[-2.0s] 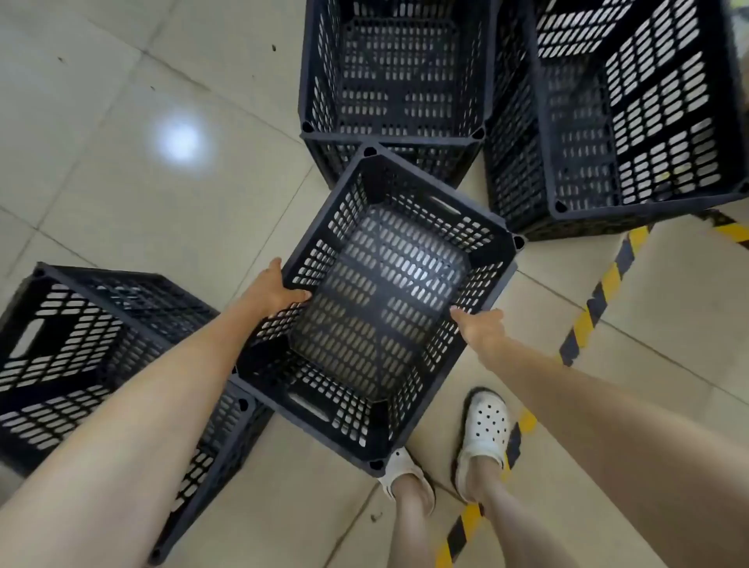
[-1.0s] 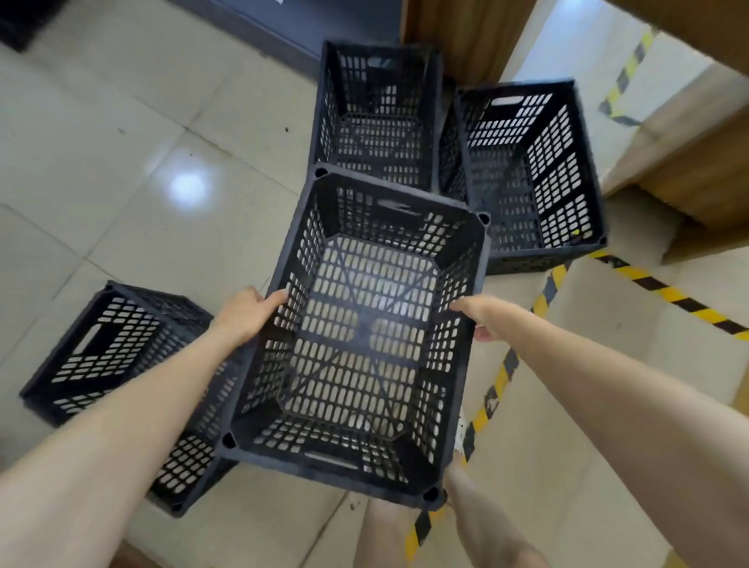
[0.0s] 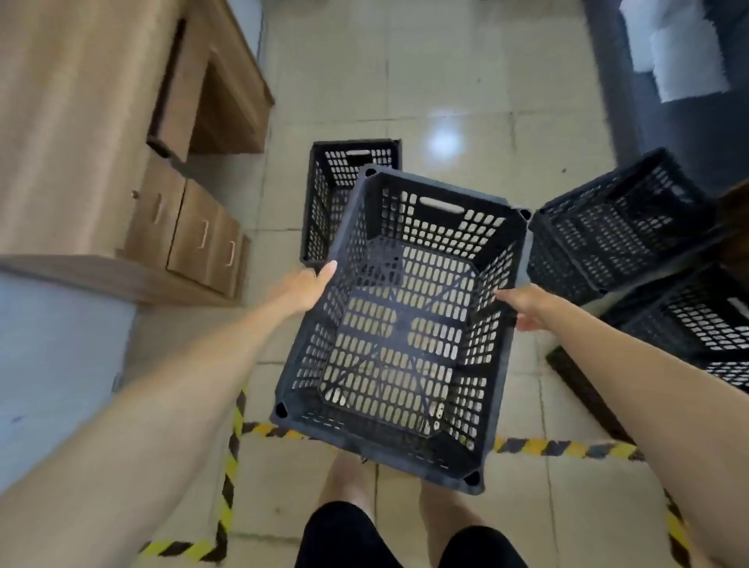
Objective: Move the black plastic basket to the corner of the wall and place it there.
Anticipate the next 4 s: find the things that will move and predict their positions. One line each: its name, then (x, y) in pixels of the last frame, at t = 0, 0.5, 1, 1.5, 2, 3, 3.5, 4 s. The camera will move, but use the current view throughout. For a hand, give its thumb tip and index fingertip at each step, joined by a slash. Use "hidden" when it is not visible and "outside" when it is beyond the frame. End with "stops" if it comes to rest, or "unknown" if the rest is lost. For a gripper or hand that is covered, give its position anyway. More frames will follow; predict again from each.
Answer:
black plastic basket: (401, 326) (243, 419) (80, 529) (26, 515) (44, 462) (98, 436) (66, 443) outside
left hand: (335, 261)/(312, 302) (151, 422)/(140, 450) outside outside (18, 553)/(17, 560) (95, 497)/(95, 503) (51, 472)/(42, 469) outside
right hand: (495, 295)/(496, 303) (317, 357)/(318, 356) (134, 419)/(124, 429) (50, 412)/(61, 413) (42, 389)/(58, 383) (89, 392)/(93, 384) (47, 416)/(55, 404) outside

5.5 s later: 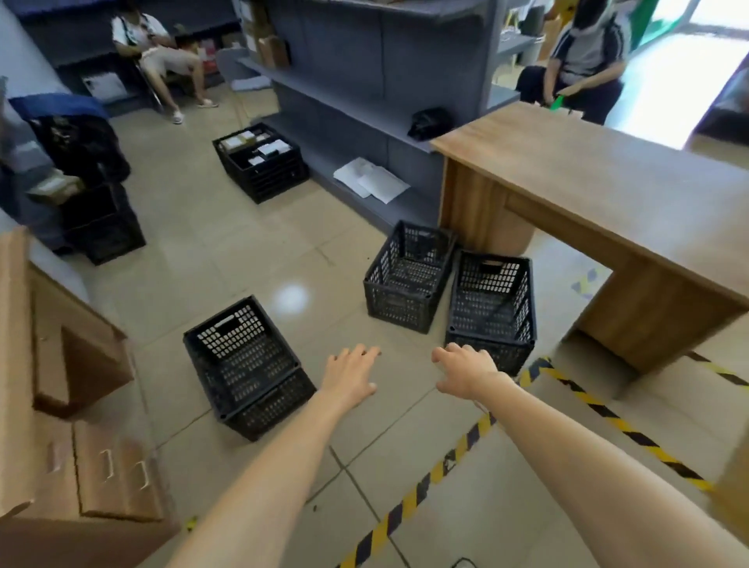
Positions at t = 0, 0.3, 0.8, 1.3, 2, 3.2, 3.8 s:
left hand: (376, 383)/(379, 348) (448, 345)/(453, 314) (432, 269)/(435, 250) (402, 237)/(405, 225) (388, 189)/(390, 181) (395, 249)/(397, 235) (389, 249)/(381, 247)
right hand: (436, 381)/(433, 355) (518, 358)/(514, 335) (488, 265)/(491, 252) (446, 228)/(449, 222) (429, 180)/(435, 180) (438, 260)/(456, 260) (435, 258)/(453, 265)

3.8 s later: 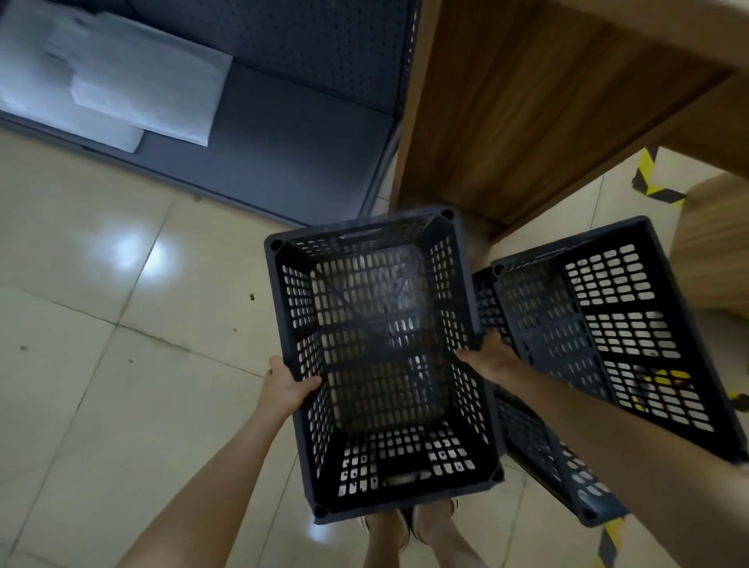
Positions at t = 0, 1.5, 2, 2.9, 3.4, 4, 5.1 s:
black plastic basket: (380, 357) outside hidden hidden hidden hidden hidden

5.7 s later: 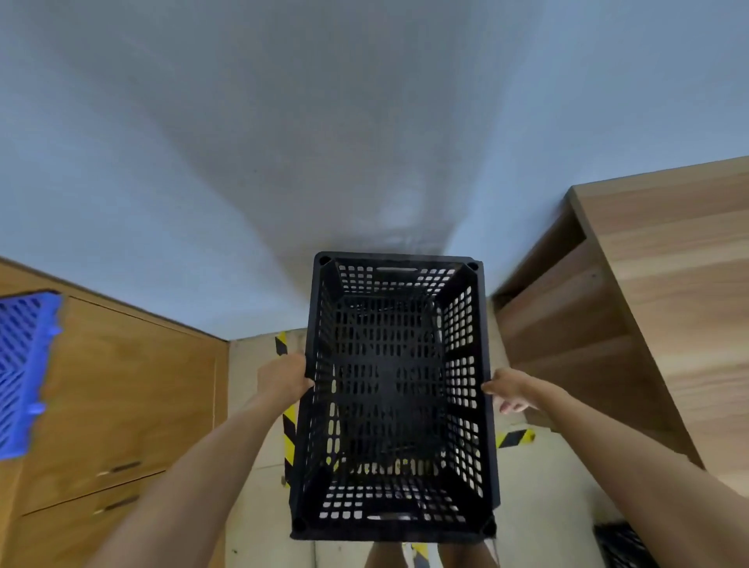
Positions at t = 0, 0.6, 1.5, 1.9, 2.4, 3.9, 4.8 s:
black plastic basket: (394, 396) (402, 359) (393, 357) (396, 360) (424, 370) stops
left hand: (311, 379)/(300, 366) (326, 363)/(313, 357) (319, 367)/(307, 360) (322, 369)/(311, 363) (338, 356)/(339, 334) outside outside
right hand: (485, 389)/(494, 397) (476, 361)/(478, 350) (463, 348)/(469, 344) (468, 352)/(472, 351) (452, 333)/(450, 327) outside unknown

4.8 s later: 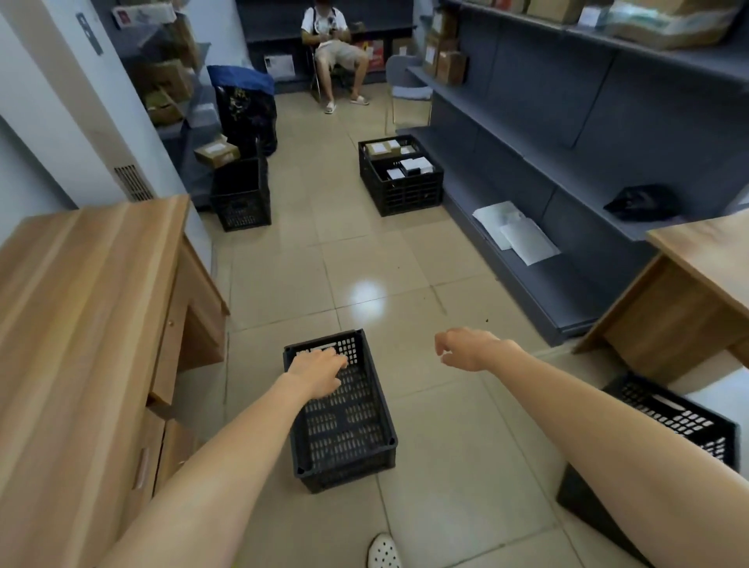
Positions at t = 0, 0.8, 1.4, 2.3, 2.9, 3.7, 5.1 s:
black plastic basket: (339, 410) (339, 410) (339, 410) (350, 428) (350, 415) (355, 459) outside
left hand: (337, 376)/(344, 361) (299, 334)/(298, 327) (296, 381)/(285, 372) (308, 402)/(290, 410) (302, 395)/(286, 405) (311, 488)/(317, 524) unknown
right hand: (444, 355)/(440, 352) (378, 285)/(377, 290) (367, 338)/(371, 341) (375, 376)/(381, 374) (369, 337)/(377, 339) (337, 352)/(350, 344) outside

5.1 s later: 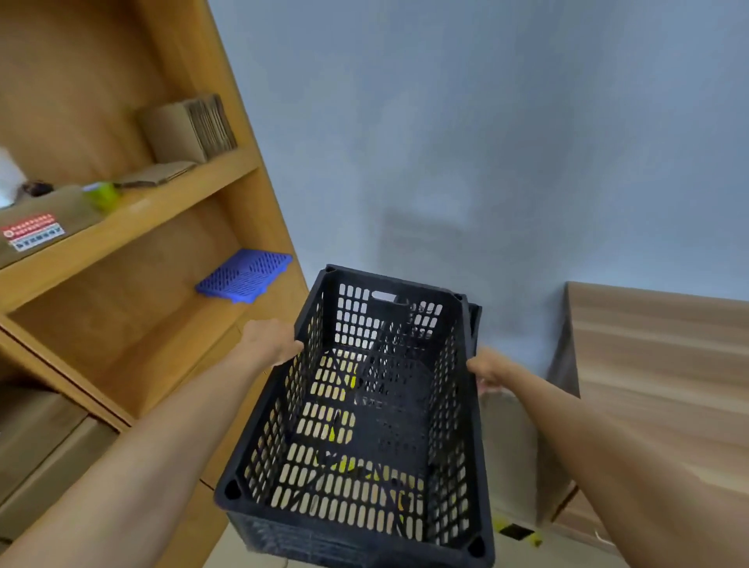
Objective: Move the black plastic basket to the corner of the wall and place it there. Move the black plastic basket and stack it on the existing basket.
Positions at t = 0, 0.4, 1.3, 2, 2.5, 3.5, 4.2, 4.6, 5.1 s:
black plastic basket: (365, 416) (399, 368) (411, 298) (414, 298) (416, 301) (414, 298) (414, 298) hidden hidden
left hand: (300, 336)/(280, 351) (338, 304)/(327, 312) (367, 260)/(363, 263) (364, 270)/(362, 271) (362, 278)/(361, 273) (396, 281)/(405, 277) (558, 463)/(590, 470) outside unknown
right hand: (474, 367)/(471, 379) (489, 336)/(491, 336) (474, 288)/(479, 288) (475, 284)/(478, 276) (474, 284)/(479, 277) (450, 312)/(461, 301) outside outside unknown

